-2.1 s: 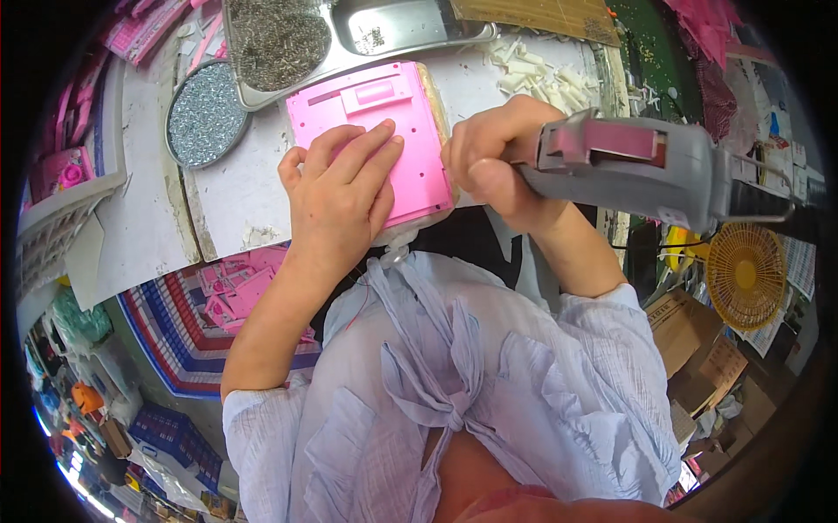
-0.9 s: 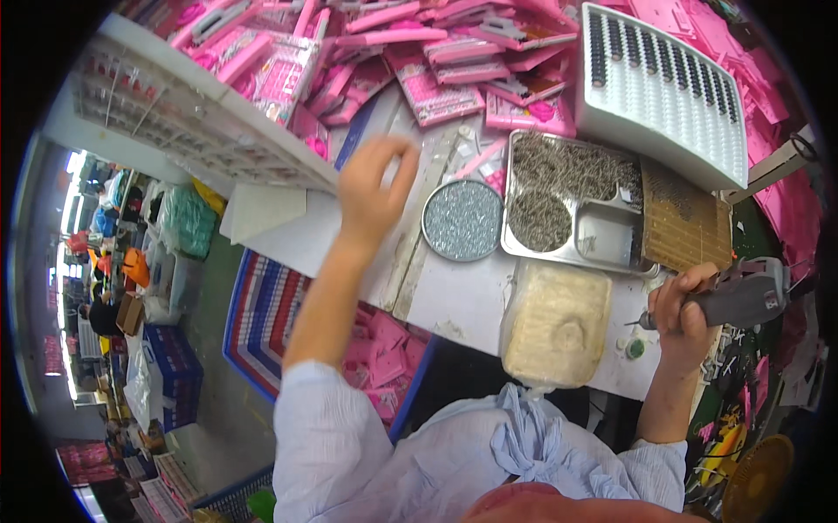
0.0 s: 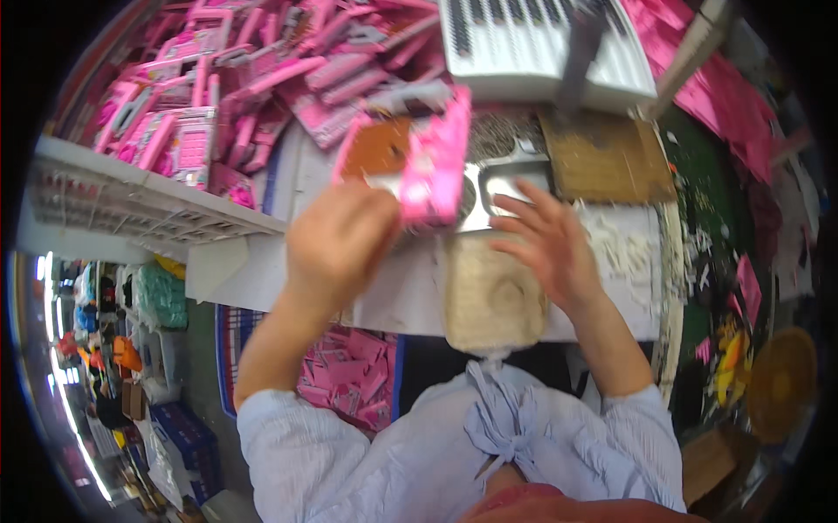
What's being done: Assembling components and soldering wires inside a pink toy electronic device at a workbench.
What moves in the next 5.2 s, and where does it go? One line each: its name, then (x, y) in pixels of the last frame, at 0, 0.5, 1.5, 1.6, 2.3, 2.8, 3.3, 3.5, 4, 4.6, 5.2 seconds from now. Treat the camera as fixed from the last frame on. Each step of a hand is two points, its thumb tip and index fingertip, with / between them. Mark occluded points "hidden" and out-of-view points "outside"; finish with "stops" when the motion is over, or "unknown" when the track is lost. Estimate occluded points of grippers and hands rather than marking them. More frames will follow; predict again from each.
open pink toy casing with circuit board: (406, 154) (491, 297) stops
left hand: (387, 215)/(386, 200) (489, 365)/(496, 352) (492, 293)/(496, 279) (493, 291)/(497, 276) (496, 296)/(499, 281) (484, 305)/(490, 295) (490, 301)/(501, 278) (490, 301)/(503, 277) (492, 327)/(510, 305) (459, 375)/(454, 372) (454, 367)/(447, 359)
right hand: (563, 209)/(521, 188) (523, 292)/(531, 263) (511, 274)/(519, 271) (509, 275)/(517, 272) (507, 284)/(513, 280) (501, 277)/(507, 273) (514, 270)/(512, 261) (534, 273)/(535, 265) (530, 368)/(530, 359) (469, 354)/(469, 332) (468, 359)/(471, 335)

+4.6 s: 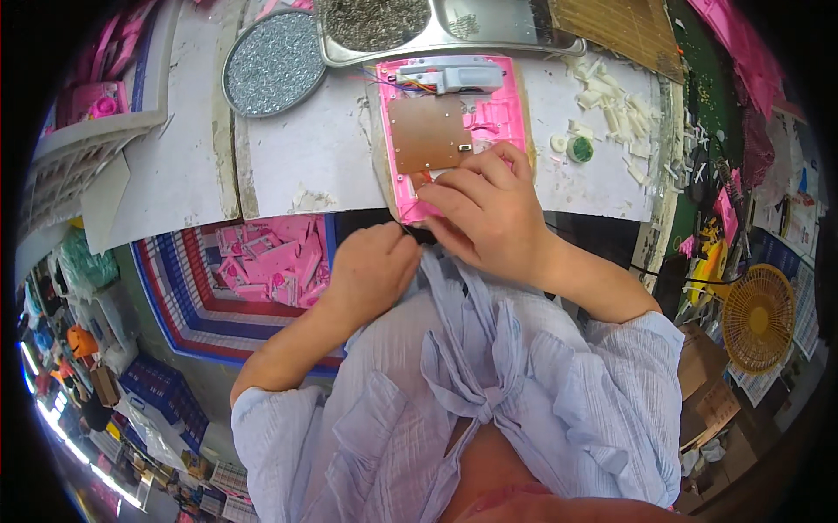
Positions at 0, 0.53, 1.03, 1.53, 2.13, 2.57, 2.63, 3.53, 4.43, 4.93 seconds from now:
open pink toy casing with circuit board: (453, 137) (454, 136) (451, 139) (446, 126) (459, 133) (446, 131) (452, 132) (459, 129) (474, 121) (474, 121)
white plastic latch: hidden hidden hidden hidden hidden hidden hidden hidden (647, 109) (629, 107)
left hand: (413, 254)/(406, 251) (407, 245)/(395, 235) (410, 264)/(403, 267) (407, 235)/(402, 220) (413, 237)/(412, 222) (409, 234)/(408, 219) (408, 233)/(406, 219) (402, 233)/(402, 215) (465, 12)/(474, 7) (472, 0)/outside
right hand: (429, 229)/(428, 197) (427, 234)/(431, 201) (426, 227)/(428, 212) (423, 234)/(414, 215) unknown

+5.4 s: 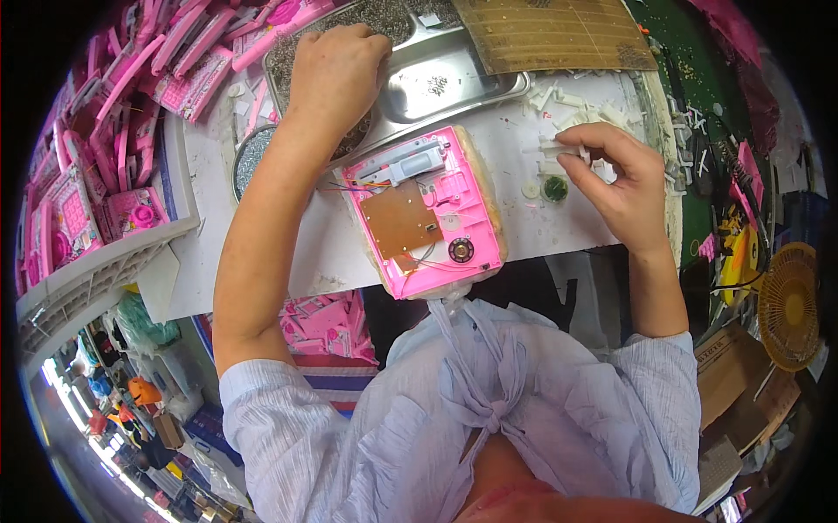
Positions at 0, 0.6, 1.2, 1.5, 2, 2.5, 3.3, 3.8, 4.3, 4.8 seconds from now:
white plastic latch: (563, 149) (513, 220) (491, 269) (538, 251) (535, 202) (461, 219) stops
small metal spring: hidden (472, 216) (467, 262) (502, 255) (502, 203) (433, 223) hidden hidden hidden hidden
left hand: (377, 66)/(379, 59) (449, 223)/(463, 215) (451, 255)/(461, 247) (454, 223)/(450, 213) (461, 215)/(455, 208) (419, 227)/(416, 221) (440, 256)/(442, 242) (436, 254)/(440, 242) (440, 248)/(443, 238) (471, 292)/(470, 262)
right hand: (565, 160)/(561, 133) (523, 236)/(514, 202) (512, 275)/(495, 254) (546, 269)/(538, 237) (541, 216)/(538, 187) (481, 223)/(467, 210) (597, 143)/(594, 128) (604, 91)/(608, 84) (587, 76)/(597, 72) (544, 248)/(544, 223)

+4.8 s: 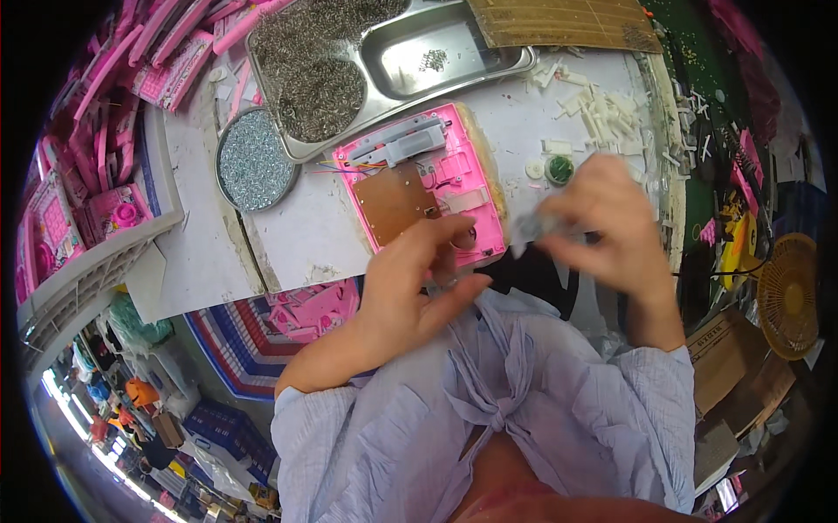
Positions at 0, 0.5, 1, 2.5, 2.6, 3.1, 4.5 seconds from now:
small grey motor: (530, 229) (487, 253) (541, 214) (554, 164) (568, 164) (492, 226) (490, 219)
left hand: (474, 277)/(474, 245) (468, 273)/(463, 261) (508, 30)/(502, 21) (475, 212)/(480, 198) (466, 242)/(469, 230) (474, 253)/(460, 224) (380, 186)/(363, 163)
right hand: (550, 230)/(552, 203) (488, 276)/(482, 227) (539, 239)/(537, 184) (568, 169)/(548, 140) (575, 181)/(556, 144) (496, 256)/(465, 207) (499, 231)/(492, 212)

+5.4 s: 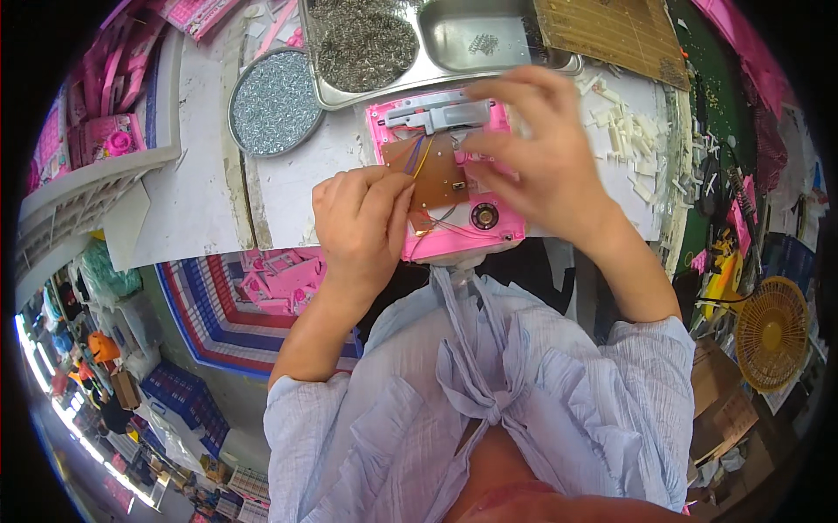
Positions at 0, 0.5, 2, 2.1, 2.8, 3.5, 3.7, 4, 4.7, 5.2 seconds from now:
black soldering iron: hidden hidden hidden hidden (743, 240) (595, 239) (579, 230) (575, 224) (586, 223) (594, 227)
left hand: (405, 191)/(404, 180) (415, 179)/(412, 166) (477, 156)/(480, 148) (477, 157)/(479, 150) (468, 160)/(470, 149) (478, 163)/(478, 155) stops
right hand: (482, 159)/(475, 139) (440, 165)/(424, 151) (502, 165)/(506, 155) (504, 167)/(507, 158) (751, 233)/(747, 233) (580, 240)/(600, 221) (558, 231)/(581, 210) (553, 224)/(575, 203) (568, 225)/(589, 205) (577, 228)/(601, 210)

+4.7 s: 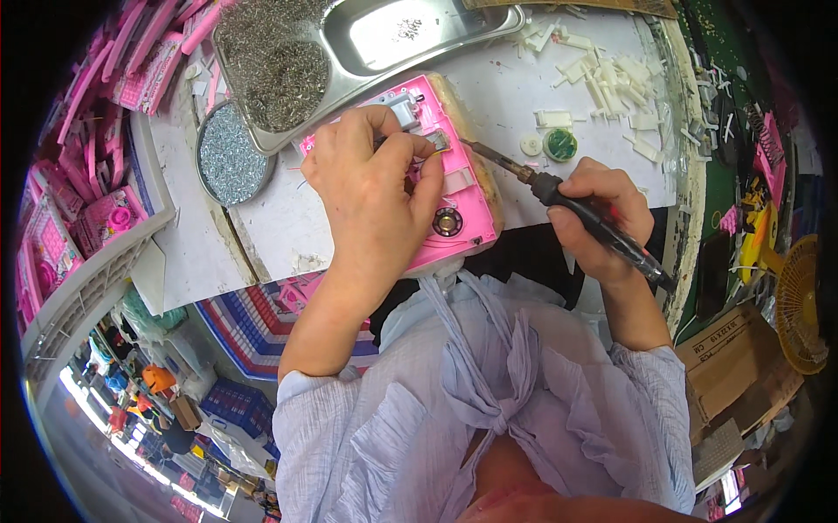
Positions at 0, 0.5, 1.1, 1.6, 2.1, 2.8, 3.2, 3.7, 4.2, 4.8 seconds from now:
black soldering iron: (570, 207) (581, 209) (573, 204) (551, 188) (537, 196) (565, 201) (571, 202) (553, 184) (415, 109) (417, 106)
left hand: (429, 162)/(419, 153) (429, 165)/(420, 159) (428, 164)/(418, 155) (427, 156)/(418, 149) (427, 151)/(418, 141) (426, 150)/(417, 143) (427, 163)/(409, 128) (333, 165)/(332, 154) (385, 163)/(378, 160) (386, 159)/(382, 155)
right hand: (545, 214)/(565, 187) (555, 217)/(580, 191) (548, 214)/(569, 184) (525, 201)/(543, 168) (506, 207)/(529, 182) (539, 201)/(561, 185) (546, 203)/(567, 183) (528, 191)/(552, 158) (396, 152)/(372, 82) (396, 141)/(374, 78)

